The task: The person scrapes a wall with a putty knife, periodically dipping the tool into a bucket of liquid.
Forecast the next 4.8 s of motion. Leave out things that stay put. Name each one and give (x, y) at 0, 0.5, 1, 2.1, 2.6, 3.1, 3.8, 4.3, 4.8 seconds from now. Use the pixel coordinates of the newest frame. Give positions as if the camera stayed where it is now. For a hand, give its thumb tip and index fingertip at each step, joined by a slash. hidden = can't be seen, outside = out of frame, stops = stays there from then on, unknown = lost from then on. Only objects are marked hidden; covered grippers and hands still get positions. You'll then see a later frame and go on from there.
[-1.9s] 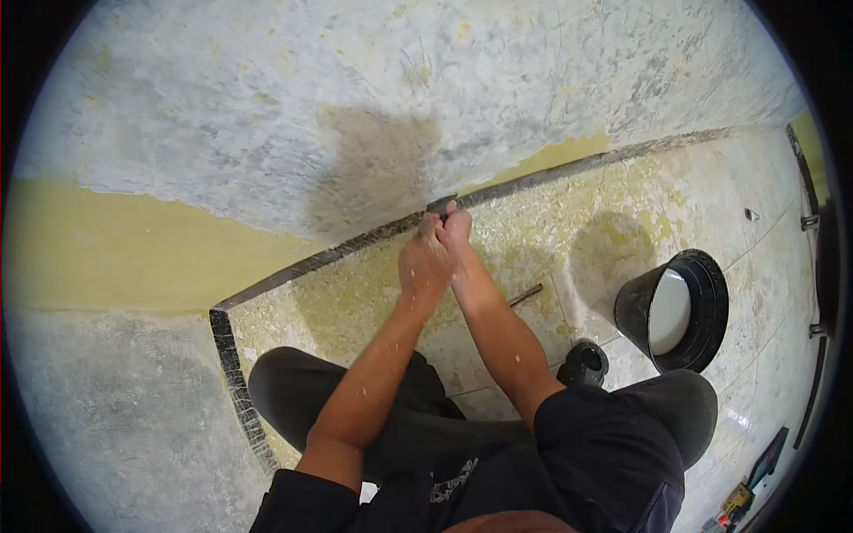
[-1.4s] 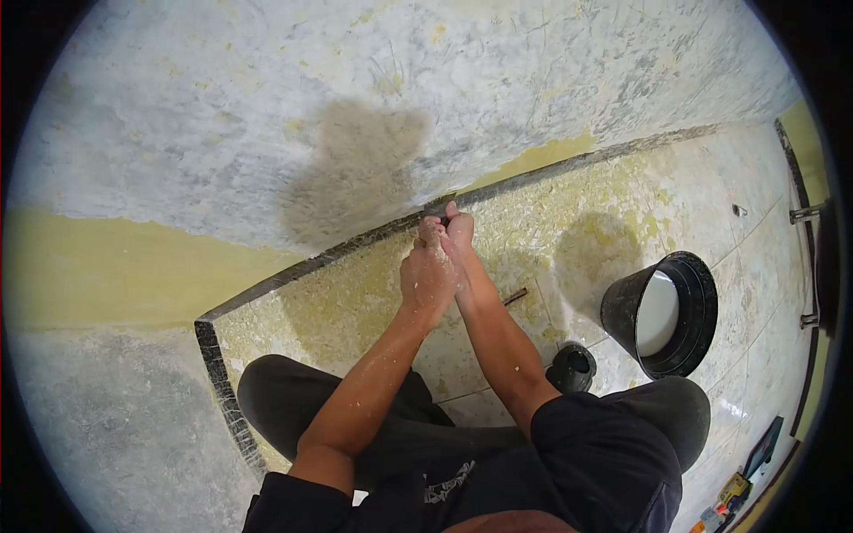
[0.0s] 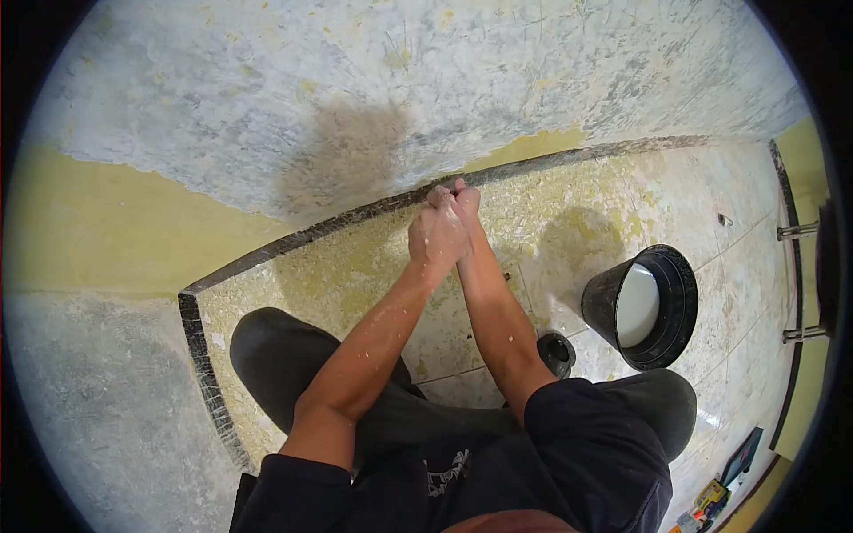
putty knife with wooden handle: (449, 192) (448, 192) (445, 193) (446, 191) (446, 192) (446, 190) (446, 190) (433, 193) (431, 191)
left hand: (454, 206)/(445, 200) (458, 217)/(437, 192) (450, 214)/(435, 196) (449, 215)/(437, 199) (450, 208)/(438, 193) (450, 204)/(440, 194) (455, 208)/(440, 194) (438, 219)/(426, 198) (430, 213)/(423, 194)
right hand: (456, 175)/(448, 190) (458, 179)/(449, 199) (450, 181)/(445, 200) (454, 178)/(447, 199) (456, 172)/(444, 189) (453, 177)/(446, 192) (452, 184)/(444, 198) (444, 180)/(433, 201) (438, 177)/(430, 186)

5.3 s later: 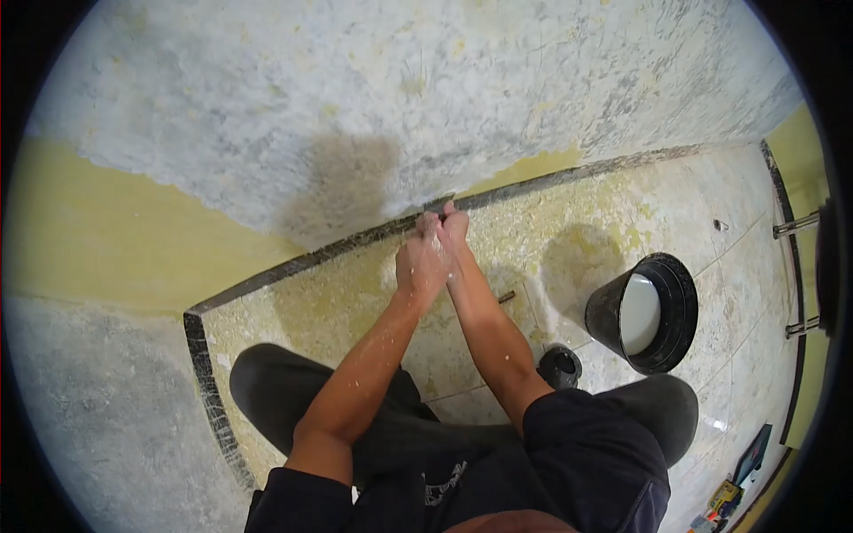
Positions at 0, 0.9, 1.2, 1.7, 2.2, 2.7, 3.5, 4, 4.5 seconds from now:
putty knife with wooden handle: (440, 212) (445, 217) (428, 216) (435, 216) (446, 212) (459, 209) (459, 205) (481, 200) (692, 317)
left hand: (441, 230)/(432, 216) (436, 236)/(435, 221) (415, 236)/(417, 224) (430, 230)/(425, 220) (445, 228)/(444, 215) (461, 225)/(457, 211) (457, 220)/(453, 209) (465, 211)/(468, 206) (589, 257)/(579, 235)
right hand: (442, 201)/(438, 205) (456, 202)/(445, 210) (441, 204)/(424, 212) (447, 205)/(435, 215) (452, 200)/(444, 206) (460, 200)/(462, 205) (469, 196)/(455, 204) (485, 185)/(473, 191) (686, 322)/(676, 312)

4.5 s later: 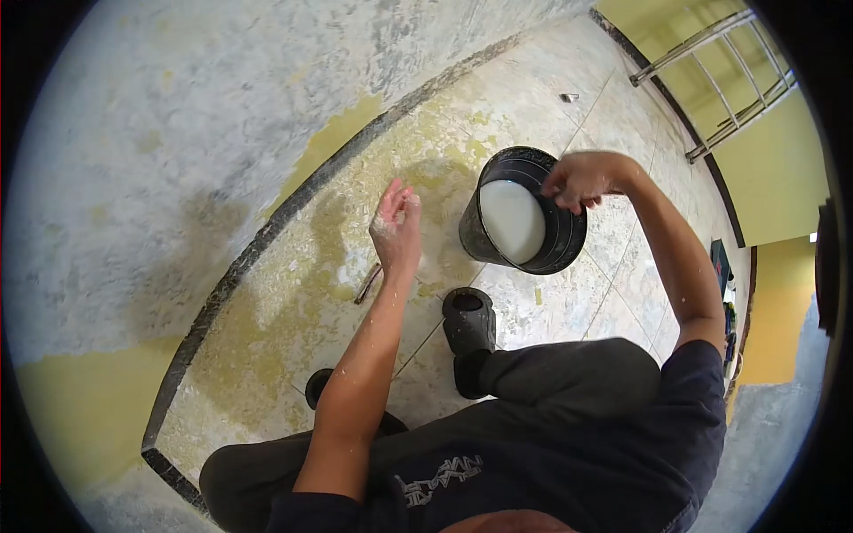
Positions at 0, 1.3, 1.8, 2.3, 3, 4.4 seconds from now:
putty knife with wooden handle: (570, 196) hidden (567, 205) (580, 156) (292, 208) (250, 275)
left hand: (419, 195)/(401, 179) (493, 236)/(487, 225) (547, 191)/(550, 174) (510, 162)/(511, 151) (273, 205)/(288, 214) (241, 244)/(237, 252)
right hand: (566, 205)/(550, 199) (541, 247)/(537, 241) (583, 216)/(573, 213) (600, 158)/(602, 156) (293, 211)/(285, 223) (278, 214)/(273, 220)

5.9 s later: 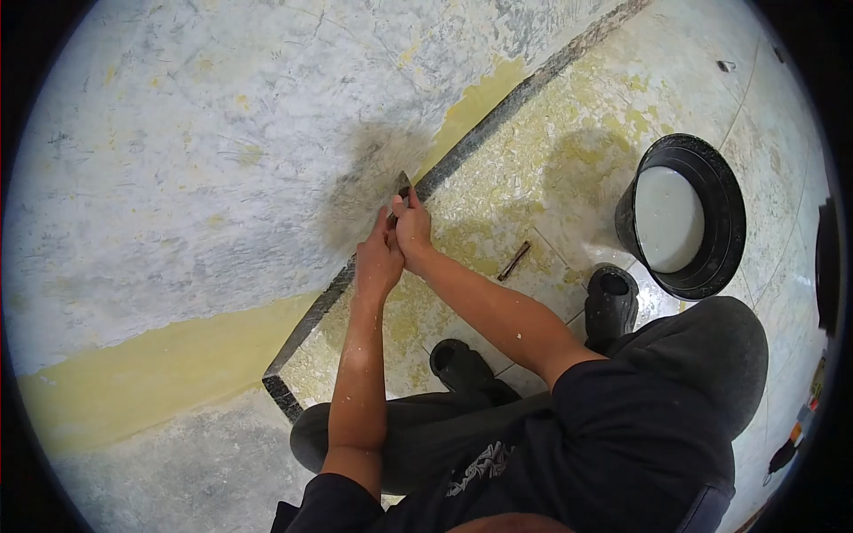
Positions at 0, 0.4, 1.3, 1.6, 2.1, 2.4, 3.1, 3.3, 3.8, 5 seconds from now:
left hand: (395, 232)/(390, 213) (383, 229)/(385, 214) (390, 222)/(393, 212) (407, 204)/(409, 200) (395, 219)/(397, 212) (395, 221)/(397, 213) (401, 217)/(403, 209) (403, 211)/(403, 202) (392, 215)/(394, 204) (404, 213)/(404, 205)
right hand: (397, 197)/(405, 188) (396, 196)/(384, 204) (405, 184)/(390, 207) (415, 182)/(395, 191) (405, 195)/(386, 209) (407, 190)/(384, 207) (413, 186)/(389, 198) (414, 177)/(392, 189) stops

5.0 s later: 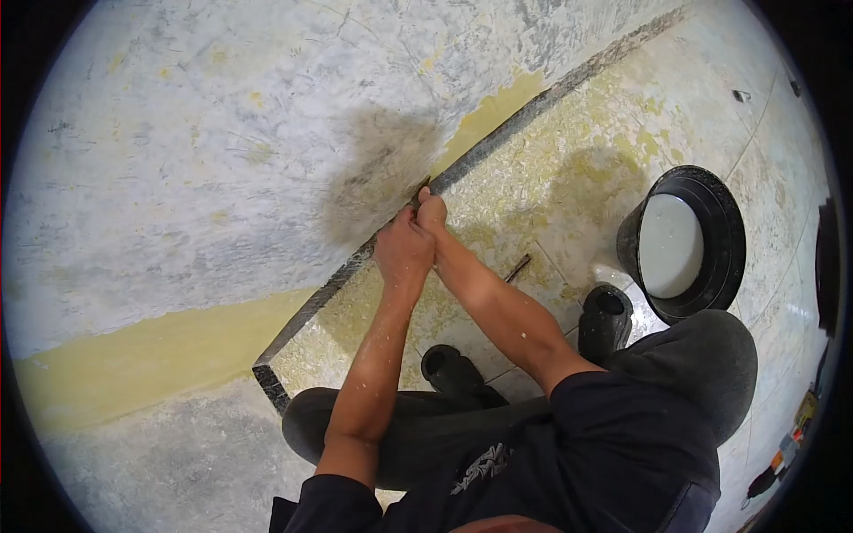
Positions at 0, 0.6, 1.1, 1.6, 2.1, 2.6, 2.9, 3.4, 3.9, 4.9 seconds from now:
putty knife with wooden handle: (416, 203) (409, 208) (404, 206) (410, 200) (414, 193) (407, 200) (405, 201) (410, 199) (411, 198) (393, 208)
left hand: (410, 220)/(410, 211) (400, 226)/(403, 218) (390, 220)/(393, 209) (399, 218)/(403, 210) (401, 210)/(404, 202) (397, 219)/(400, 209) (388, 219)/(394, 209) (391, 218)/(396, 208) (395, 216)/(397, 208) (386, 231)/(388, 224)
right hand: (424, 184)/(400, 195) (417, 194)/(396, 208) (414, 186)/(392, 206) (421, 181)/(395, 194) (421, 183)/(403, 198) (415, 178)/(394, 194) (412, 180)/(392, 198) (414, 180)/(392, 198) (412, 178)/(395, 194) (396, 193)/(379, 214)

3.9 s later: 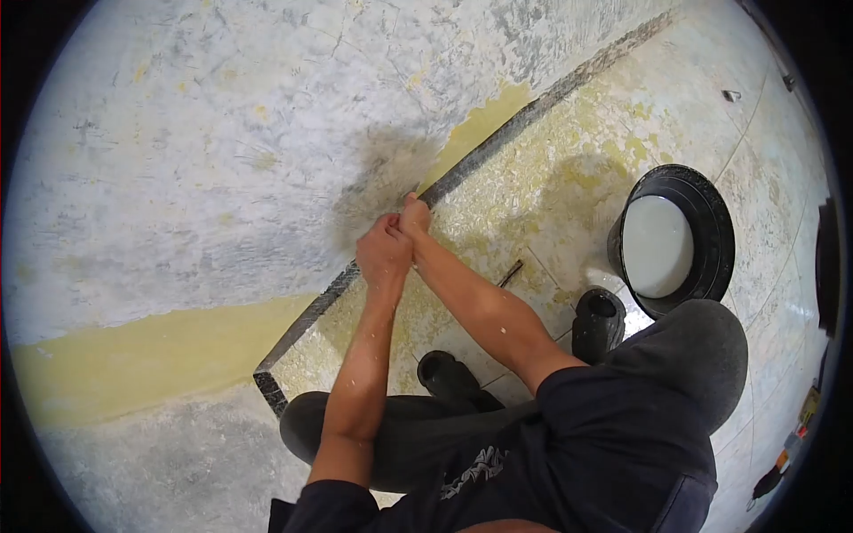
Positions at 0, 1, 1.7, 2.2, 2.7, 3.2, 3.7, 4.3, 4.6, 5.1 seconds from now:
putty knife with wooden handle: (405, 207) (388, 216) (388, 219) (392, 216) (401, 217) stops
left hand: (388, 222)/(391, 215) (380, 235)/(382, 229) (370, 241)/(374, 233) (378, 239)/(380, 231) (385, 241)/(389, 234) (378, 240)/(384, 232) (381, 241)/(384, 232) (383, 245)/(388, 236) stops
right hand: (406, 187)/(390, 203) (392, 202)/(375, 222) (394, 202)/(375, 223) (390, 201)/(382, 221) (403, 204)/(390, 225) (401, 201)/(390, 216) (407, 203)/(390, 220) stops

